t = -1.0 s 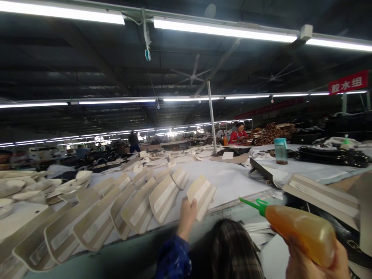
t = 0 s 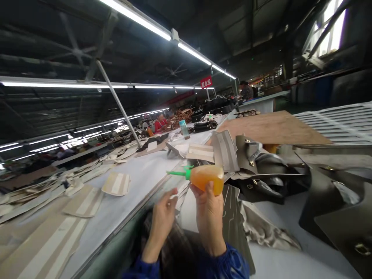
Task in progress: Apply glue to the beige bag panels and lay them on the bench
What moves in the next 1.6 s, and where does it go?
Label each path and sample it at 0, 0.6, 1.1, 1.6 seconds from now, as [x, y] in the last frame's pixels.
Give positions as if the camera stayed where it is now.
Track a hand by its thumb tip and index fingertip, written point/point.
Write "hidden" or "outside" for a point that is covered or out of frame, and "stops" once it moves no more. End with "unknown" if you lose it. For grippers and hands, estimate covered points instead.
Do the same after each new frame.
amber glue bottle with green nozzle: [206, 178] [218, 148] [203, 155] [201, 146]
left hand: [173, 192]/[174, 188] [190, 206]/[194, 200] unknown
right hand: [210, 179]/[208, 171] [223, 146]/[215, 148] [205, 154]/[196, 155] [206, 143]/[198, 144]

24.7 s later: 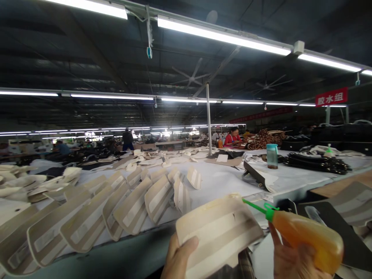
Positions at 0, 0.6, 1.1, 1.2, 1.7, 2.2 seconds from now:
amber glue bottle with green nozzle: [305, 239] [318, 241] [317, 241] [331, 242] [321, 212] [348, 226]
beige striped bag panel: [218, 232] [210, 203] [215, 180] [216, 175] stops
left hand: [195, 231]/[187, 225] [210, 215]/[207, 214] unknown
right hand: [302, 236]/[307, 220] [327, 247]/[313, 222] [336, 248]/[312, 232] [356, 256]/[322, 237] [337, 216]/[317, 210] [368, 236]/[348, 225]

